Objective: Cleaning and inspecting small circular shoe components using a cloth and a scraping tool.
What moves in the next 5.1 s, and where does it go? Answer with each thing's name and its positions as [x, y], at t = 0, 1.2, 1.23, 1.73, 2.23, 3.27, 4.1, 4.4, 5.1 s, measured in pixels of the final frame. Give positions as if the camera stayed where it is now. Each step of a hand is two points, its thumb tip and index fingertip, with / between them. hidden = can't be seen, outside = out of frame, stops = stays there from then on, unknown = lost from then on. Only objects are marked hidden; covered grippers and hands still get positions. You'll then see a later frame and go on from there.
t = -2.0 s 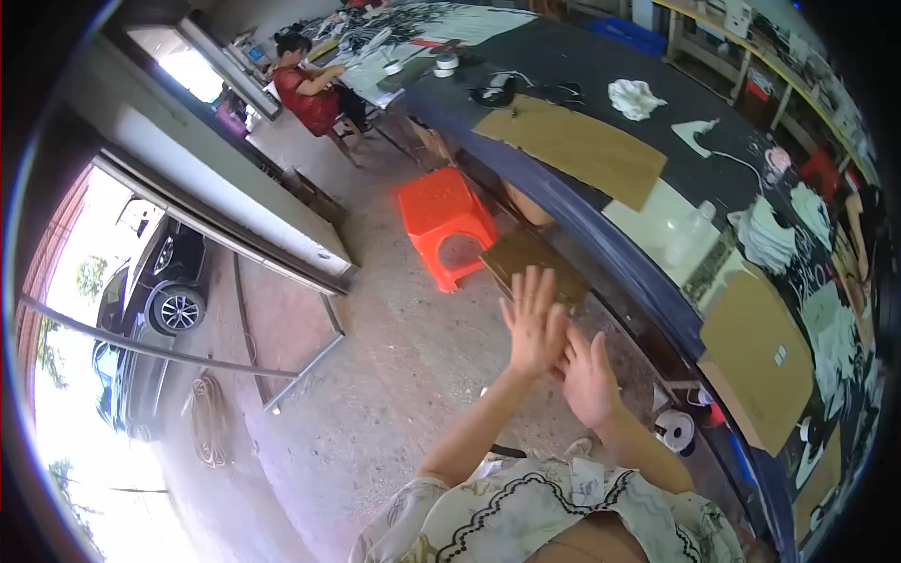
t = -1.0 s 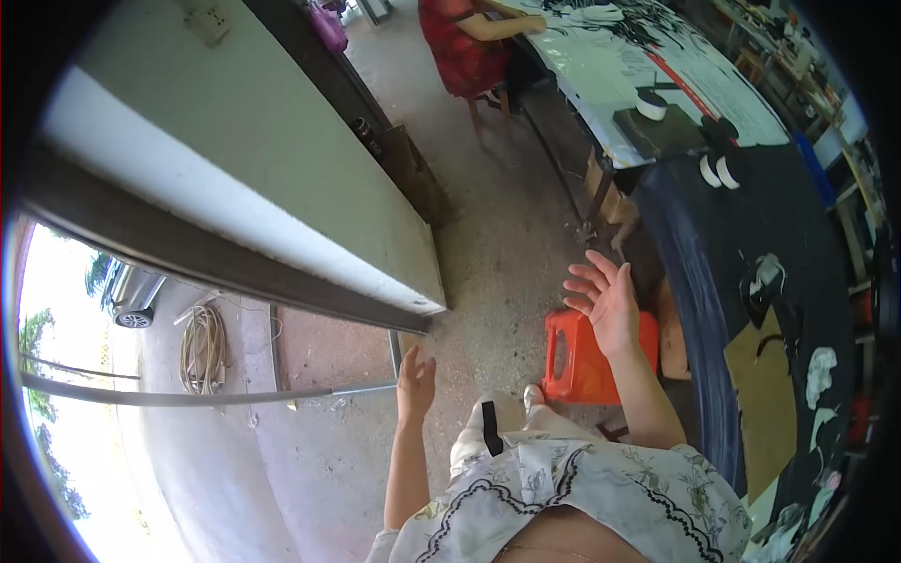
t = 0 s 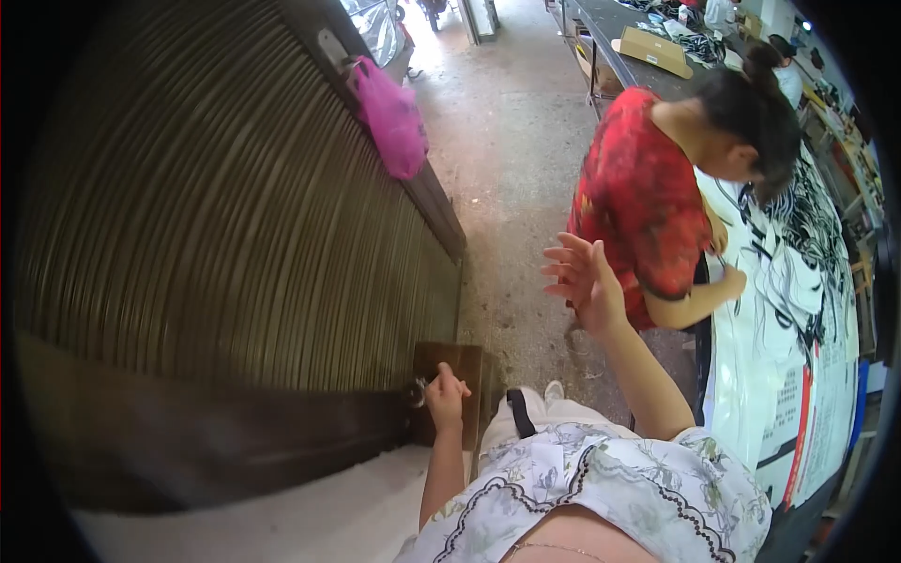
left hand: [442, 364]/[460, 388] [463, 94]/[465, 99] [463, 88]/[465, 93] [474, 42]/[476, 46] [500, 4]/[501, 7] outside outside outside outside
right hand: [604, 240]/[563, 237] [517, 24]/[510, 33] [516, 20]/[510, 28] [536, 1]/[536, 5] outside outside outside outside outside

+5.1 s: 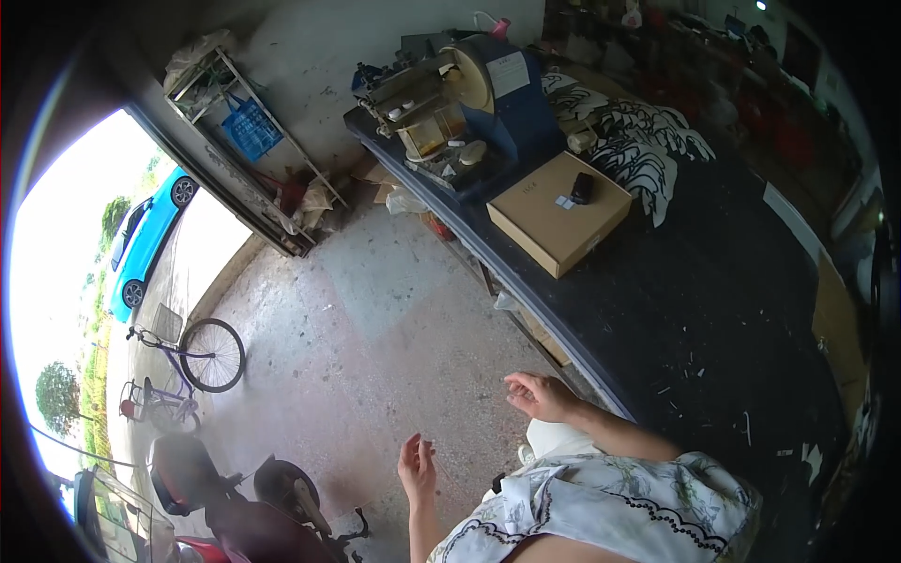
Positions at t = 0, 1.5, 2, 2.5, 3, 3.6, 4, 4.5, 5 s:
white curved fabric piece: hidden hidden hidden [513, 60] [513, 60] [515, 35] [430, 15] [345, 68] [302, 140]
left hand: [426, 442]/[423, 434] [334, 138]/[337, 137] [345, 109]/[348, 108] [352, 103]/[355, 100] [343, 114]/[345, 111] [353, 103]/[356, 100] [352, 85]/[354, 76] [354, 76]/[357, 78] [334, 142]/[331, 150]
right hand: [511, 401]/[510, 382] [369, 58]/[379, 50] [483, 23]/[494, 20] [514, 72]/[526, 66] [520, 79]/[522, 78] [533, 40]/[536, 41] [451, 13]/[447, 16] [350, 71]/[362, 73] [322, 157]/[332, 159]

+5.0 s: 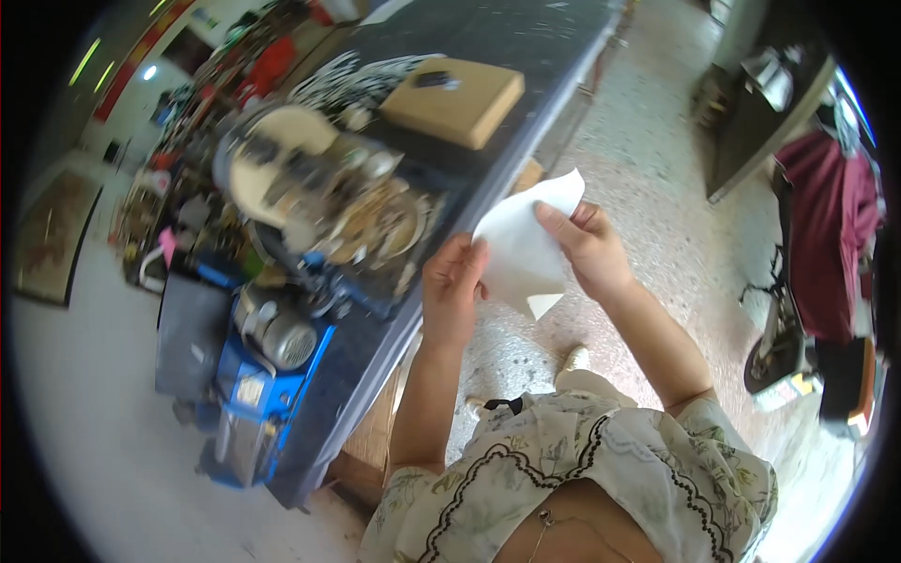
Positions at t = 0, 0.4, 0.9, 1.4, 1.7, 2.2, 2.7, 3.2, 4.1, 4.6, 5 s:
white curved fabric piece: [524, 242] [669, 85] [675, 26] [668, 0] outside outside outside outside outside outside outside
left hand: [470, 239]/[491, 247] [657, 115]/[652, 125] [675, 40]/[675, 41] [662, 5]/[663, 5] outside outside outside outside outside stops
right hand: [536, 211]/[521, 215] [676, 118]/[673, 109] [678, 35]/[671, 33] [673, 5]/[668, 5] outside outside outside outside outside outside outside

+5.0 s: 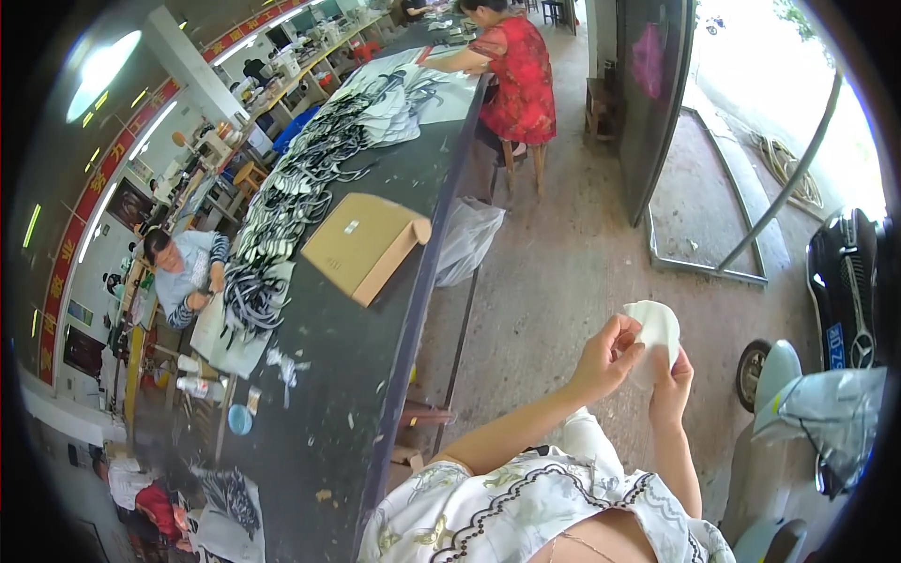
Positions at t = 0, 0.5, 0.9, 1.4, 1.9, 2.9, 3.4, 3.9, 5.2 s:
white curved fabric piece: [655, 329] [615, 122] [580, 52] [553, 21] [546, 10] outside outside outside outside
left hand: [639, 344]/[633, 330] [620, 125]/[618, 126] [594, 51]/[591, 55] [560, 22]/[559, 21] [550, 8]/[552, 9] outside outside outside outside
right hand: [658, 346]/[660, 330] [626, 122]/[619, 118] [590, 52]/[585, 52] [566, 6]/[545, 15] [553, 1]/[543, 6] outside outside outside outside

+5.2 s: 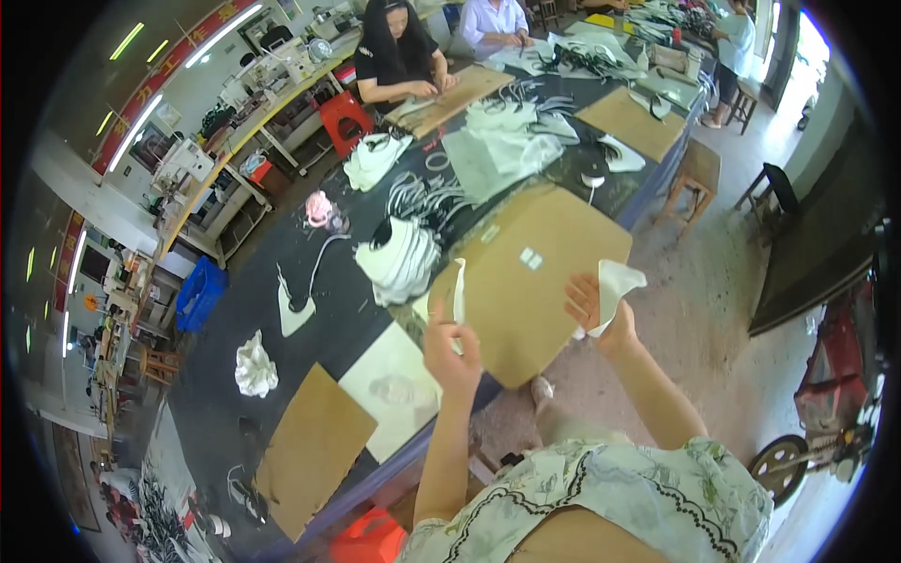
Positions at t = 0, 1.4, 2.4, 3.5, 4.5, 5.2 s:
white curved fabric piece: [459, 300] [498, 296] stops
translucent white sheet: [615, 289] [409, 398] [355, 384] [350, 379] [349, 372] [381, 391]
left hand: [462, 327]/[457, 335] [382, 391]/[386, 398] [345, 386]/[354, 397] [330, 394]/[324, 384] [334, 370]/[340, 378] [368, 393]/[371, 401]
right hand: [606, 278]/[586, 273] [417, 376]/[425, 380] [376, 381]/[361, 354] [345, 359]/[322, 341] [348, 357]/[356, 358] [386, 379]/[394, 379]

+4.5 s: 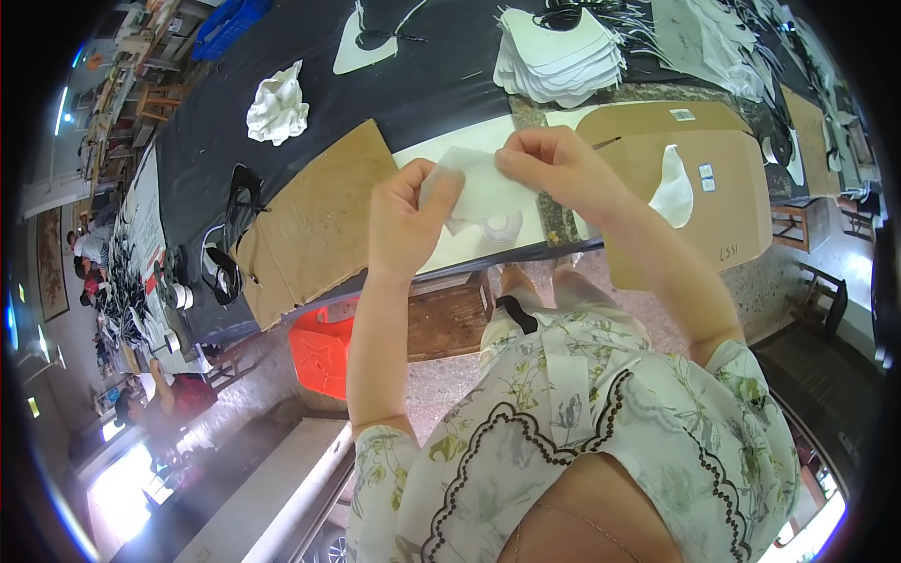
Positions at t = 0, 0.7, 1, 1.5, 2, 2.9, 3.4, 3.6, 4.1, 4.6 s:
white curved fabric piece: [673, 193] [673, 193] [673, 193] [673, 193] [673, 193] [665, 190] [654, 189] [656, 182] [685, 178] [699, 184]
translucent white sheet: [476, 186] [483, 216] [483, 217] [485, 219] [490, 212] [476, 229] stops
left hand: [461, 177]/[459, 191] [467, 212]/[464, 223] [468, 211]/[465, 221] [464, 211]/[462, 216] [509, 226]/[493, 204] [654, 218]/[639, 203] [647, 215]/[632, 213] [666, 208]/[662, 210] [685, 202]/[685, 196] [696, 188]/[690, 194]
right hand: [497, 170]/[503, 175] [509, 210]/[516, 214] [510, 207]/[514, 213] [509, 204]/[513, 210] [506, 206]/[509, 211] [676, 208]/[694, 196] [686, 204]/[685, 200] [684, 197]/[672, 193] [695, 179]/[681, 176] [701, 178]/[696, 179]

